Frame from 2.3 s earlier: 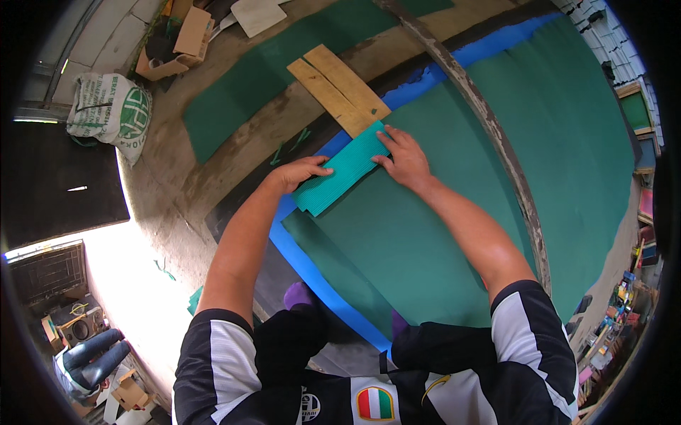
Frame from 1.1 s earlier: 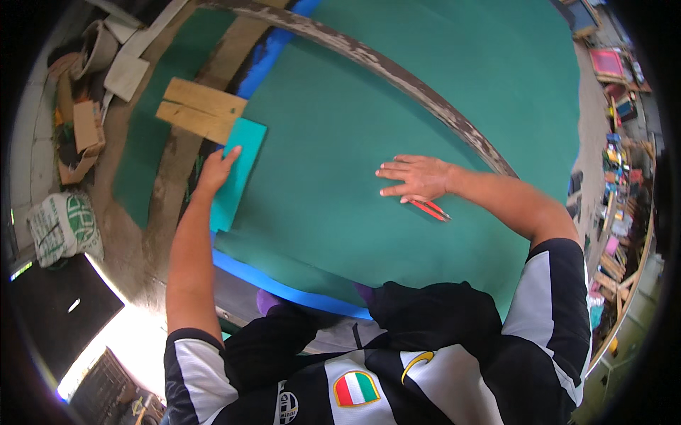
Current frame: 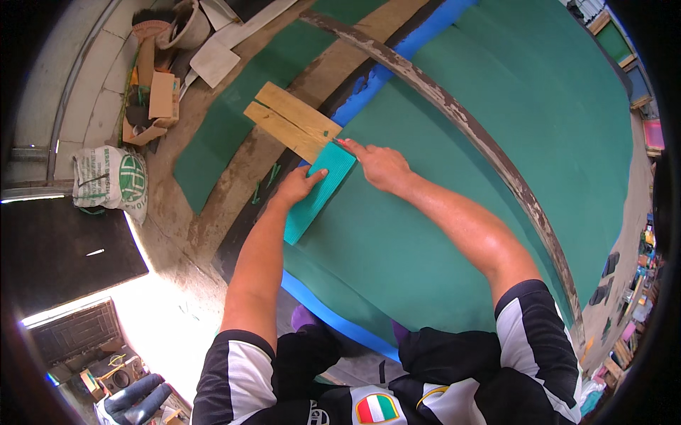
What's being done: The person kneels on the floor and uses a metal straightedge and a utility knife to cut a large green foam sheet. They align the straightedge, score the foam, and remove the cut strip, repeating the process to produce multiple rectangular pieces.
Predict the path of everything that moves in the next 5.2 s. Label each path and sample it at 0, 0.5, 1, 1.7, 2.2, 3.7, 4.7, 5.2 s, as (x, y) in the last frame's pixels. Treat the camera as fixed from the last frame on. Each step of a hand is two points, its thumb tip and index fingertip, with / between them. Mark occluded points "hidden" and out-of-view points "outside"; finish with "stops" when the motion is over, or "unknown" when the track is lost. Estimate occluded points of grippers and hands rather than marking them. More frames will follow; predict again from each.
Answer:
teal ribbed foam strip: (320, 191) (321, 192) (321, 192) (322, 194) (424, 316) hidden (566, 399) (524, 352)
red utility knife: (351, 149) (349, 149) (352, 153) (379, 147) (568, 284) hidden outside (500, 381)
left hand: (325, 170)/(315, 172) (325, 172)/(316, 174) (325, 171)/(316, 173) (334, 212)/(316, 174) (342, 314)/(320, 258) unknown
right hand: (373, 162)/(347, 139) (369, 165)/(345, 144) (368, 168)/(348, 146) (371, 168)/(382, 160) (520, 302)/(522, 308) unknown

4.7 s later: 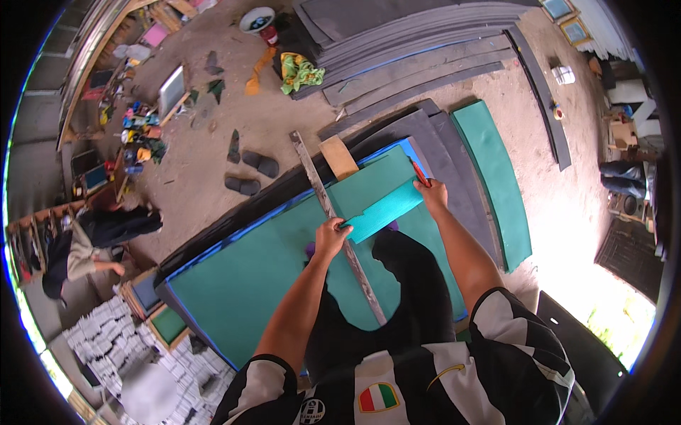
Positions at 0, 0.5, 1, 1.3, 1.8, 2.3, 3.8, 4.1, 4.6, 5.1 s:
teal ribbed foam strip: (384, 210) (370, 177) (370, 175) (370, 175) (370, 176) (368, 173) (371, 173) (371, 173) (371, 173) (393, 178)
red utility knife: (421, 175) (397, 158) (398, 156) (399, 157) (398, 157) (398, 163) (345, 191) (346, 193) (368, 199) (396, 189)
left hand: (352, 227)/(343, 221) (348, 187)/(346, 181) (350, 183)/(348, 181) (351, 184)/(349, 181) (351, 184)/(348, 178) (350, 182)/(346, 175) (349, 182)/(347, 174) (350, 181)/(347, 174) (351, 181)/(350, 172) (356, 189)/(365, 177)
right hand: (414, 183)/(422, 188) (392, 161)/(399, 167) (393, 159)/(399, 163) (394, 159)/(399, 165) (394, 159)/(400, 162) (395, 170)/(399, 169) (349, 205)/(347, 189) (350, 206)/(347, 190) (364, 202)/(369, 200) (387, 182)/(386, 185)

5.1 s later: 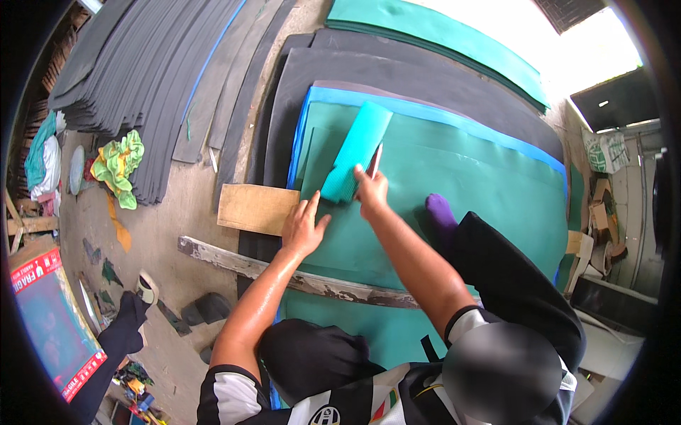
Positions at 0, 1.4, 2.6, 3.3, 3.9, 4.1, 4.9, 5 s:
teal ribbed foam strip: (358, 151) (404, 101) stops
red utility knife: (376, 163) (405, 211) (463, 295) (461, 299) (463, 300) (463, 301) (471, 300) (469, 299)
long worn metal straightedge: (356, 292) (356, 292) (416, 284) (408, 283) (402, 285) (401, 286) (422, 287) (425, 285)
plain light-brown wooden board: (257, 208) (257, 208) (257, 208) (257, 208) (245, 195) (242, 197) (260, 215) (260, 215)
left hand: (331, 220)/(323, 193) (343, 248)/(327, 217) (388, 296)/(391, 275) (386, 272)/(378, 251) (257, 201)/(252, 212) (256, 203)/(249, 210) (339, 280)/(333, 255) (342, 299)/(348, 272)
right hand: (356, 167)/(359, 172) (405, 218)/(409, 216) (460, 308)/(467, 290) (462, 308)/(467, 290) (464, 309)/(468, 291) (466, 308)/(468, 291) (471, 307)/(477, 292) (471, 305)/(478, 291)

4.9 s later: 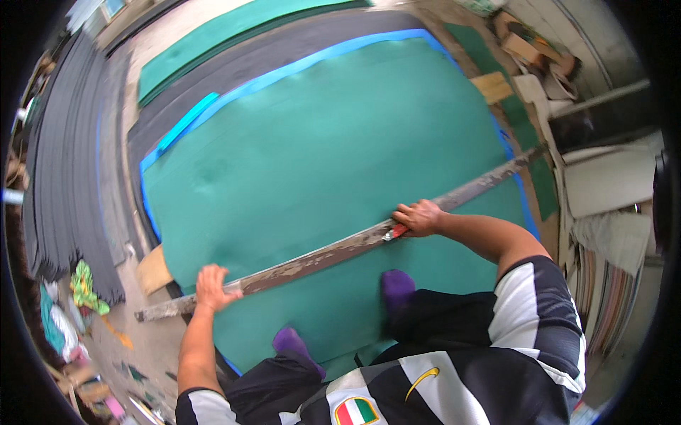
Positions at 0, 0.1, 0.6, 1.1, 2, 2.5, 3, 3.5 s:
red utility knife: (398, 231) (395, 231) (379, 195) (376, 178) (398, 176) (401, 176) (414, 159) (419, 156)
long worn metal straightedge: (351, 246) (352, 244) (341, 204) (336, 191) (353, 194) (355, 195) (311, 212) (315, 207)
left hand: (237, 286)/(219, 268) (253, 301)/(239, 276) (228, 267)/(217, 247) (228, 264)/(216, 244) (230, 273)/(219, 253) (231, 274)/(221, 254) (243, 261)/(230, 238) (245, 255)/(233, 231)
right hand: (404, 237)/(400, 217) (403, 235)/(400, 217) (384, 195)/(380, 176) (380, 182)/(374, 158) (405, 177)/(398, 157) (408, 180)/(402, 160) (418, 162)/(409, 141) (427, 159)/(415, 139)

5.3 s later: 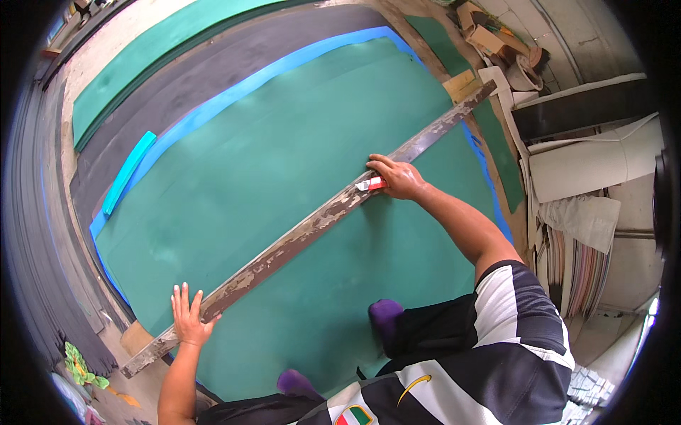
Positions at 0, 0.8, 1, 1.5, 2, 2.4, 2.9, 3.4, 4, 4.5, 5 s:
red utility knife: (375, 184) (382, 166) (384, 163) (392, 175) (388, 169) (406, 160) (257, 239) (256, 238) (235, 253) (180, 319) (177, 323)
long worn metal straightedge: (321, 220) (315, 219) (319, 219) (336, 245) (334, 234) (280, 268) stops
left hand: (217, 317)/(198, 290) (216, 312)/(198, 286) (205, 294)/(182, 278) (201, 295)/(180, 284) (201, 288)/(180, 277) (208, 282)/(186, 272) (209, 276)/(189, 266) (148, 354)/(161, 364) (142, 349)/(169, 343) stops
right hand: (381, 183)/(372, 162) (371, 187)/(391, 151) (371, 185)/(401, 148) (380, 197)/(408, 159) (380, 187)/(407, 151) (396, 181)/(410, 155) (269, 239)/(254, 225) (265, 239)/(251, 224) (246, 259)/(233, 246) (187, 319)/(183, 312) (186, 320)/(185, 316)

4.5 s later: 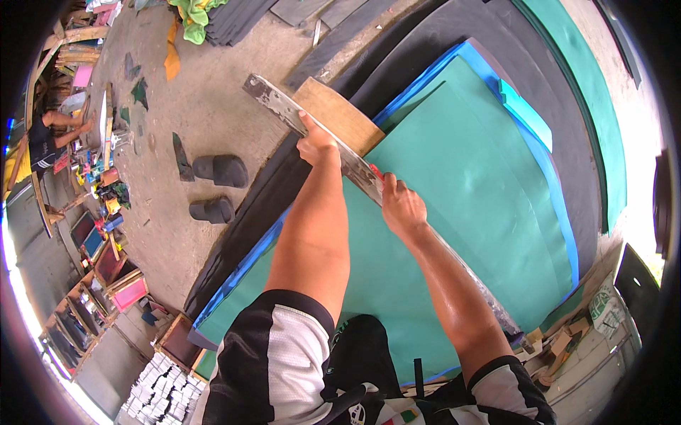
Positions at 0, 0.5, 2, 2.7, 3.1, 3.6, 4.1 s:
red utility knife: (379, 175) (371, 170) (453, 257) (481, 290) (492, 301) (491, 294) (487, 291)
left hand: (301, 109)/(320, 138) (299, 108)/(317, 139) (286, 104)/(291, 132) (276, 100)/(275, 112) (269, 89)/(270, 99) (396, 163)/(366, 142) (481, 256)/(484, 238)
right hand: (387, 191)/(390, 181) (385, 189)/(385, 182) (465, 277)/(465, 271) (489, 306)/(491, 298) (498, 315)/(501, 308) (496, 308)/(498, 302) (489, 304)/(491, 297)

